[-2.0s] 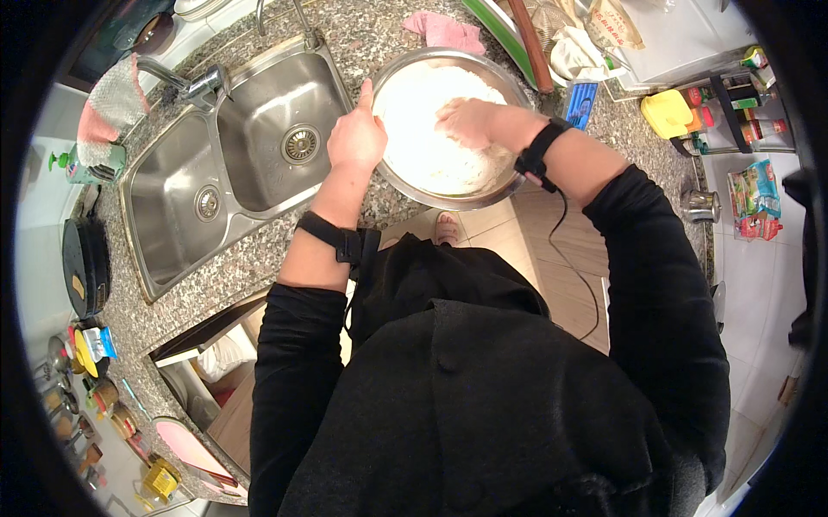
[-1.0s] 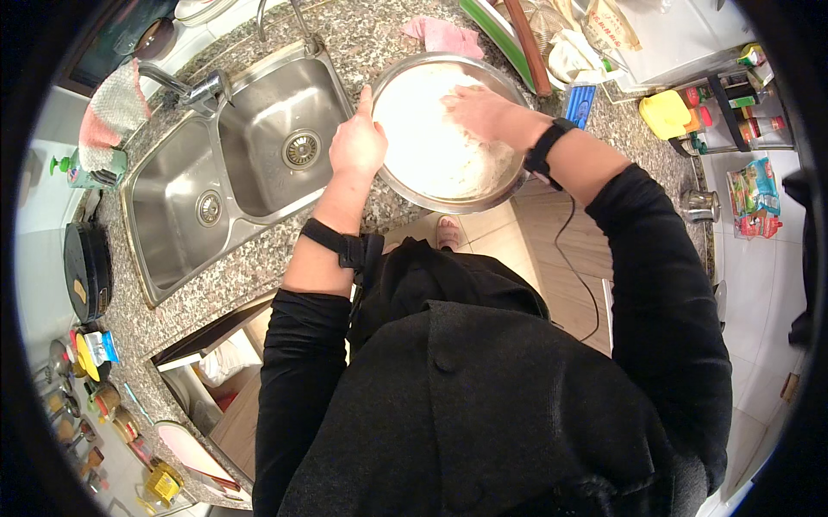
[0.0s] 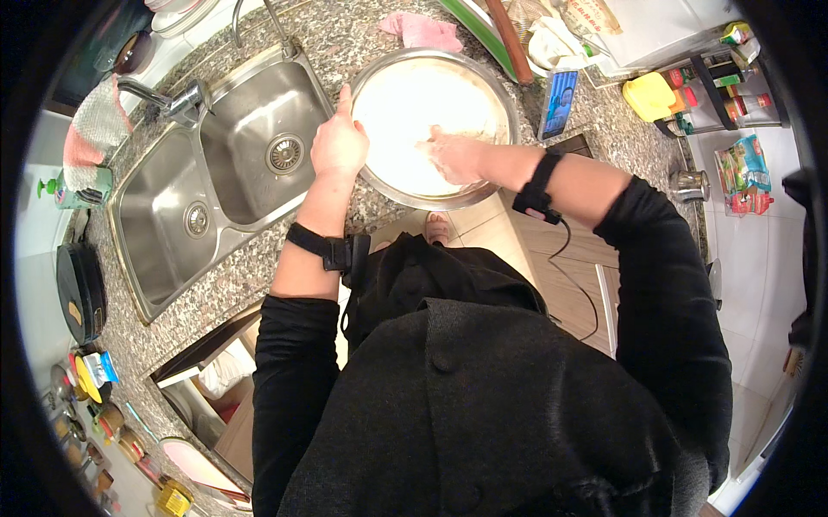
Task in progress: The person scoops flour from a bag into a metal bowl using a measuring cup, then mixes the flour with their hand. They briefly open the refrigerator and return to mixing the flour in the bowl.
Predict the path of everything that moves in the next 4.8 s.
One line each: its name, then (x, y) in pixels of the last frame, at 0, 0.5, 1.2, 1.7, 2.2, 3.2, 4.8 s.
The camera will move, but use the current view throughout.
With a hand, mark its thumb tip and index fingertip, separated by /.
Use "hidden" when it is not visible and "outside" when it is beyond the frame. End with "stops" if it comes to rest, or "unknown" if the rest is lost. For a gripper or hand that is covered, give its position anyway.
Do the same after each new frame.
right hand: (442, 164)/(418, 147) (462, 168)/(439, 149) (442, 170)/(409, 154) (453, 126)/(442, 101) (426, 181)/(402, 170) (448, 130)/(426, 119) (457, 127)/(442, 113)

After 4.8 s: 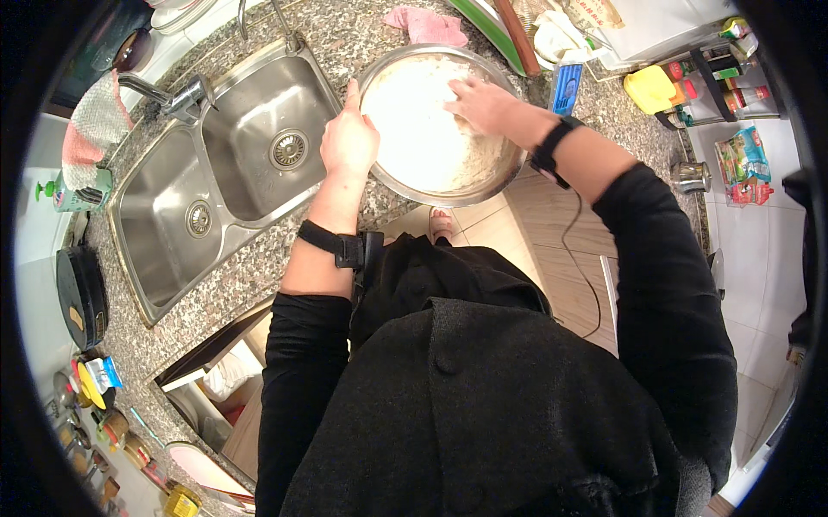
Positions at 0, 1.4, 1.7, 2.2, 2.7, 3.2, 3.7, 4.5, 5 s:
right hand: (465, 119)/(449, 106) (457, 133)/(434, 128) (483, 147)/(467, 127) (434, 168)/(404, 154) (453, 111)/(444, 103) (466, 165)/(450, 155) (390, 131)/(393, 121) (404, 156)/(398, 145) (443, 112)/(439, 111)

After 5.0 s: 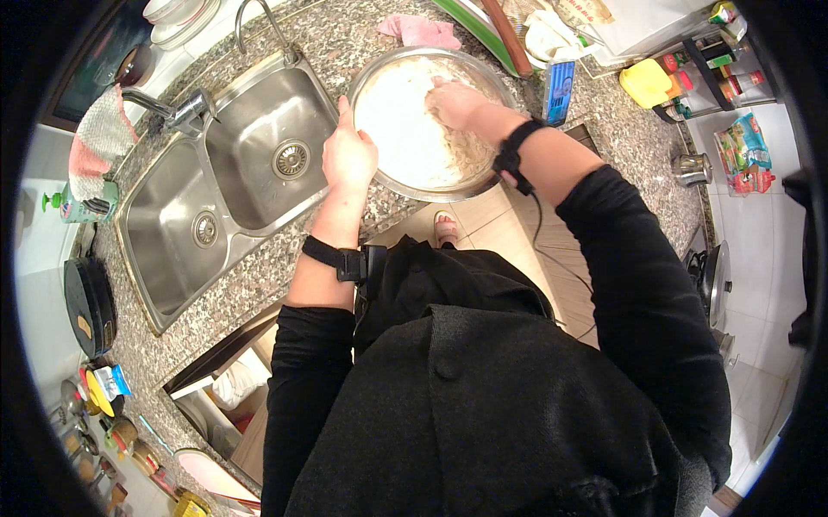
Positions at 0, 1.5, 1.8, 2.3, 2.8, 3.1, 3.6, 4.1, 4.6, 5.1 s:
right hand: (440, 116)/(436, 116) (454, 124)/(454, 124) (404, 146)/(406, 141) (451, 104)/(448, 100) (471, 164)/(453, 150) (447, 112)/(437, 100) (448, 174)/(444, 167) (395, 146)/(400, 129) (468, 127)/(449, 111) (446, 169)/(429, 154)

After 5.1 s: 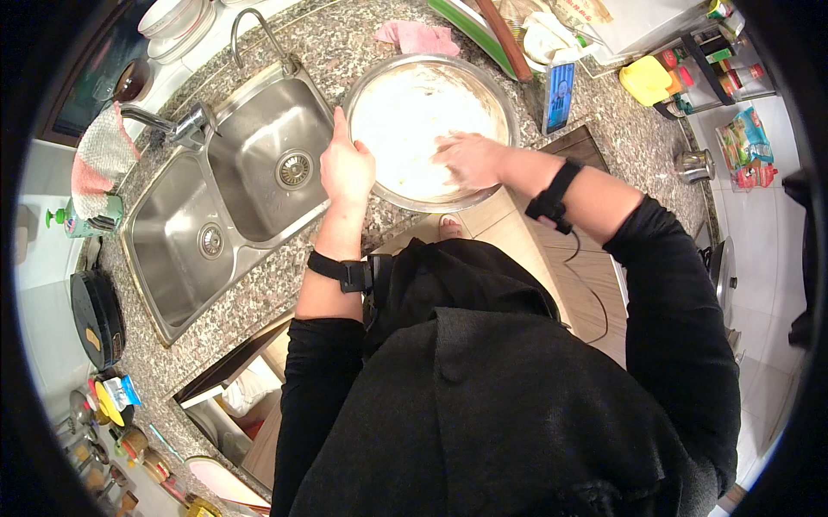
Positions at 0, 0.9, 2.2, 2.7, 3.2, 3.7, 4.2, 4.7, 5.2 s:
left hand: (356, 146)/(336, 111) (363, 151)/(331, 124) (436, 471)/(426, 473) (364, 471)/(352, 471) (326, 449)/(314, 448) (318, 443)/(307, 442) (325, 443)/(314, 440) (300, 446)/(291, 442) (221, 432)/(236, 436)
right hand: (448, 177)/(431, 162) (459, 119)/(451, 112) (442, 77)/(430, 76) (450, 80)/(449, 72) (459, 88)/(452, 83) (457, 86)/(446, 81) (453, 97)/(463, 95) (455, 112)/(458, 100) (453, 106)/(445, 96)

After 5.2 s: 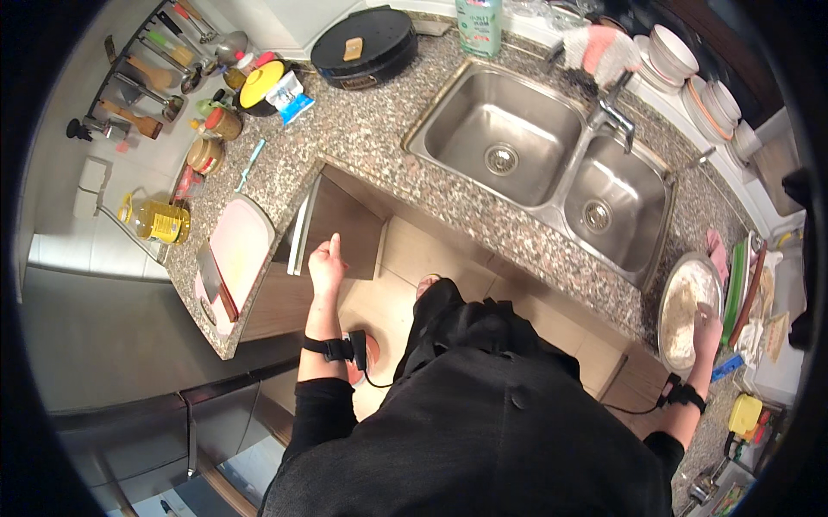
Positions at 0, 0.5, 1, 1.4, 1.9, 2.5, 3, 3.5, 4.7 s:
blue and white plastic packet: (290, 98) (290, 98) (290, 98) (295, 101) (289, 103) (313, 102) (312, 97) (368, 81) (703, 268)
left hand: (335, 237)/(338, 257) (275, 103)/(271, 97) (276, 95)/(273, 92) (276, 86)/(277, 86) (274, 89)/(274, 91) (301, 96)/(298, 85) (301, 99)/(305, 98) (344, 68)/(347, 74) (722, 260)/(710, 250)
right hand: (701, 314)/(703, 304) (708, 318)/(712, 311) (714, 333)/(717, 328) (710, 325)/(713, 319) (713, 332)/(718, 326) (705, 348)/(711, 341) (706, 353)/(712, 347) (694, 321)/(700, 311) (675, 340)/(681, 330)

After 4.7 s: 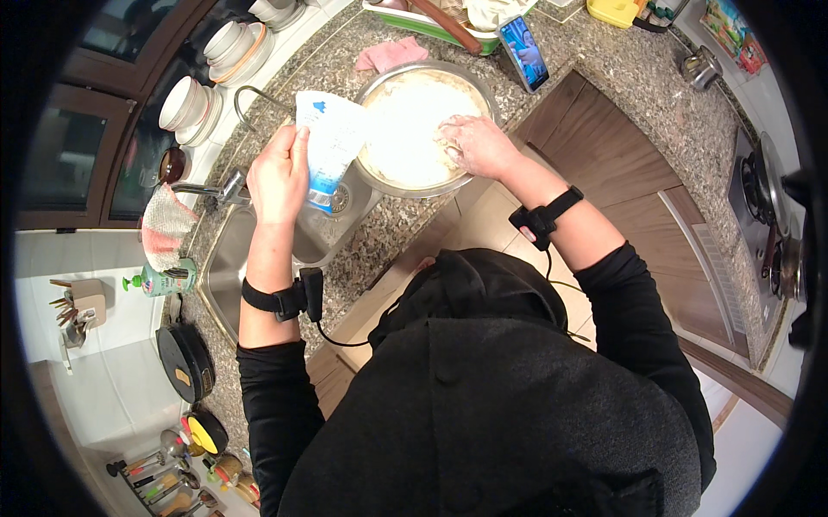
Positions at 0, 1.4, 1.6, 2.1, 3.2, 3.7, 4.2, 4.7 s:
blue and white plastic packet: (329, 145) (326, 121) (329, 121) (333, 140) (318, 148) (216, 315) (215, 390) (222, 383)
left hand: (304, 132)/(299, 145) (300, 102)/(296, 114) (302, 101)/(296, 115) (312, 126)/(307, 136) (274, 165)/(288, 161) (207, 350)/(211, 337) (211, 406)/(212, 399) (234, 406)/(225, 413)
right hand: (451, 151)/(442, 139) (455, 151)/(445, 138) (458, 152)/(447, 139) (460, 146)/(449, 132) (465, 144)/(452, 128) (468, 118)/(454, 102) (463, 119)/(454, 102) (466, 105)/(458, 90)

